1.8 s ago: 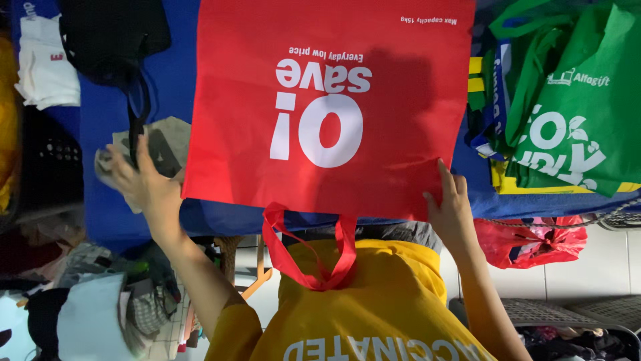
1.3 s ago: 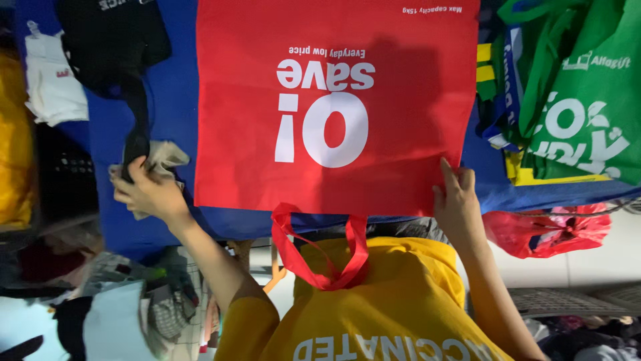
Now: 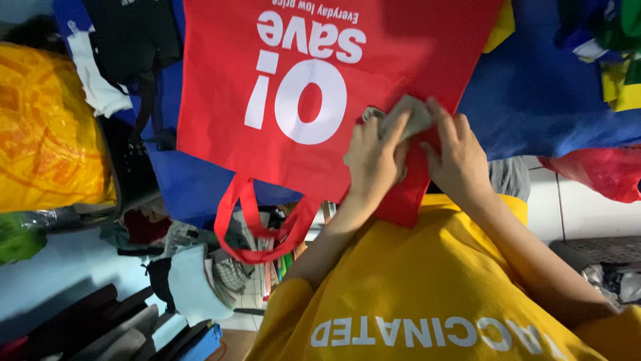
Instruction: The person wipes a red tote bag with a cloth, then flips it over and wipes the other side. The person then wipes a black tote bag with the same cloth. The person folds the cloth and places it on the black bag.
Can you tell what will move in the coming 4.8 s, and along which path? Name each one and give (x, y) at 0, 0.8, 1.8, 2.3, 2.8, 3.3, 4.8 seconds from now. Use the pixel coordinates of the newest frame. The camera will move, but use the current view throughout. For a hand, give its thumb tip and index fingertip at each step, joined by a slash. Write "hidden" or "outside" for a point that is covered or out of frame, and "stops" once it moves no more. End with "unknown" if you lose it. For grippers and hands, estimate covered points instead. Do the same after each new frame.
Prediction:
grey-beige cloth: (399, 122) (235, 113) (217, 134) (354, 75) (210, 63) (312, 119) outside
left hand: (399, 143)/(406, 115) (239, 114)/(221, 98) (218, 126)/(200, 110) (343, 94)/(341, 83) (205, 46)/(189, 31) (309, 147)/(299, 131) (249, 17)/(240, 1)
right hand: (426, 147)/(435, 99) (430, 150)/(423, 122) (430, 151)/(420, 119) (433, 150)/(421, 117) (428, 147)/(416, 114) (424, 136)/(413, 116) (402, 117)/(429, 64)

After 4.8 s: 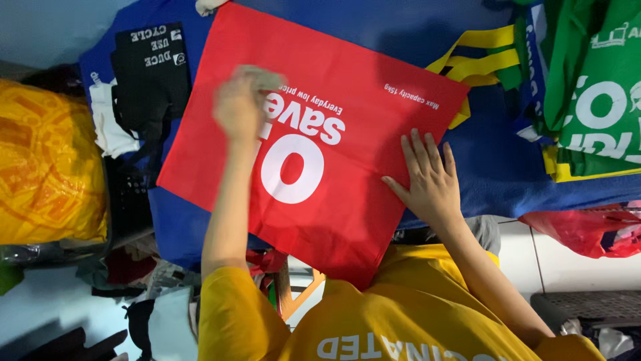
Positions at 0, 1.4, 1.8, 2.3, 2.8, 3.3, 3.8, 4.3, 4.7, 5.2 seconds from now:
red tote bag: (306, 130) (306, 130) (306, 130) (306, 130) (306, 130) (306, 130) (306, 130) (306, 130) (308, 140) (333, 112)
grey-beige cloth: (255, 82) (233, 28) (262, 39) (435, 106) (435, 107) (440, 110) (409, 196) (330, 282) (248, 228) (277, 183)
left hand: (258, 89)/(252, 77) (226, 15)/(215, 2) (259, 17)/(252, 9) (445, 108)/(448, 75) (439, 106)/(441, 76) (437, 112)/(442, 80) (404, 207)/(408, 193) (328, 282)/(324, 271) (237, 220)/(225, 217) (272, 175)/(257, 163)
right hand: (385, 179)/(407, 138) (409, 160)/(409, 138) (409, 166)/(408, 144) (456, 90)/(455, 74) (458, 95)/(467, 82) (467, 90)/(470, 86) (466, 92)/(472, 85) (472, 102)/(472, 91) (436, 109)/(464, 92) (469, 100)/(498, 88)

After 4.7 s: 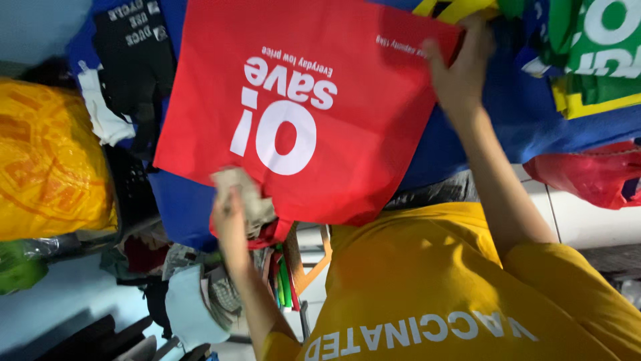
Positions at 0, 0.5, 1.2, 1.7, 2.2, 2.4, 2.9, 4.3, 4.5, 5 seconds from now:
red tote bag: (292, 92) (319, 62) (319, 65) (310, 56) stops
grey-beige cloth: (246, 199) (271, 150) (240, 179) (349, 69) (215, 13) (218, 15) (367, 25) (303, 107) (306, 104) (425, 175)
left hand: (233, 191)/(222, 190) (264, 142)/(248, 131) (231, 168)/(215, 158) (349, 77)/(343, 47) outside outside (323, 1)/outside (268, 30)/(247, 6) (267, 28)/(246, 1) (269, 38)/(250, 16)
right hand: (431, 46)/(461, 22) (467, 31)/(498, 10) (332, 109)/(330, 66) (353, 95)/(347, 56) (338, 93)/(336, 50) (335, 90)/(334, 47) (377, 32)/outside (329, 142)/(296, 113) (313, 144)/(283, 116) (449, 192)/(417, 167)

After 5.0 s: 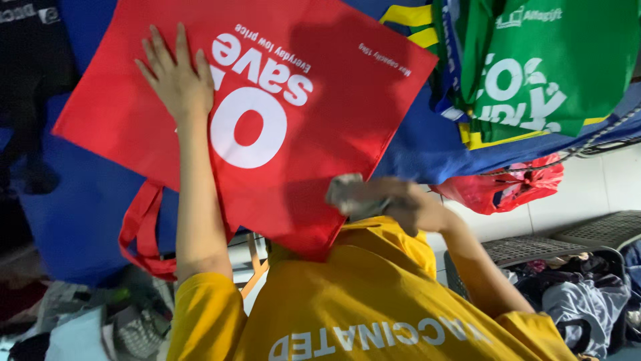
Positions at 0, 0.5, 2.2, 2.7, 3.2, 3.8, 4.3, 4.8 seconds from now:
grey-beige cloth: (359, 197) (141, 103) (233, 81) (348, 117) (205, 68) outside outside (153, 75)
left hand: (201, 51)/(179, 24) (107, 104)/(75, 76) unknown
right hand: (378, 211)/(352, 190) (146, 128)/(100, 103) (219, 105)/(202, 82) (338, 134)/(331, 119) (216, 92)/(188, 64) outside outside (138, 101)/(101, 90)

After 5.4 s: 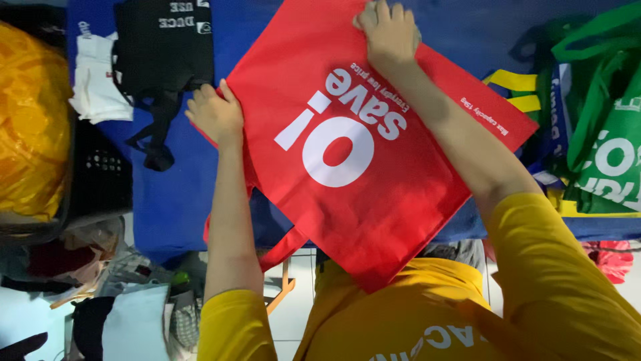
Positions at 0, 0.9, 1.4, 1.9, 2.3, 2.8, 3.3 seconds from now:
grey-beige cloth: (386, 22) (464, 82) (319, 154) (438, 113) (334, 186) (491, 139) (361, 181)
left hand: (221, 69)/(208, 84) (224, 76)/(210, 82) (222, 77)/(211, 82) (221, 81)/(211, 85) (220, 83)/(211, 90) (217, 90)/(209, 95) (217, 94)/(208, 100)
right hand: (361, 19)/(351, 8) (445, 90)/(442, 77) (318, 167)/(306, 158) (424, 127)/(419, 109) (327, 211)/(309, 198) (463, 165)/(463, 140) (369, 198)/(350, 182)

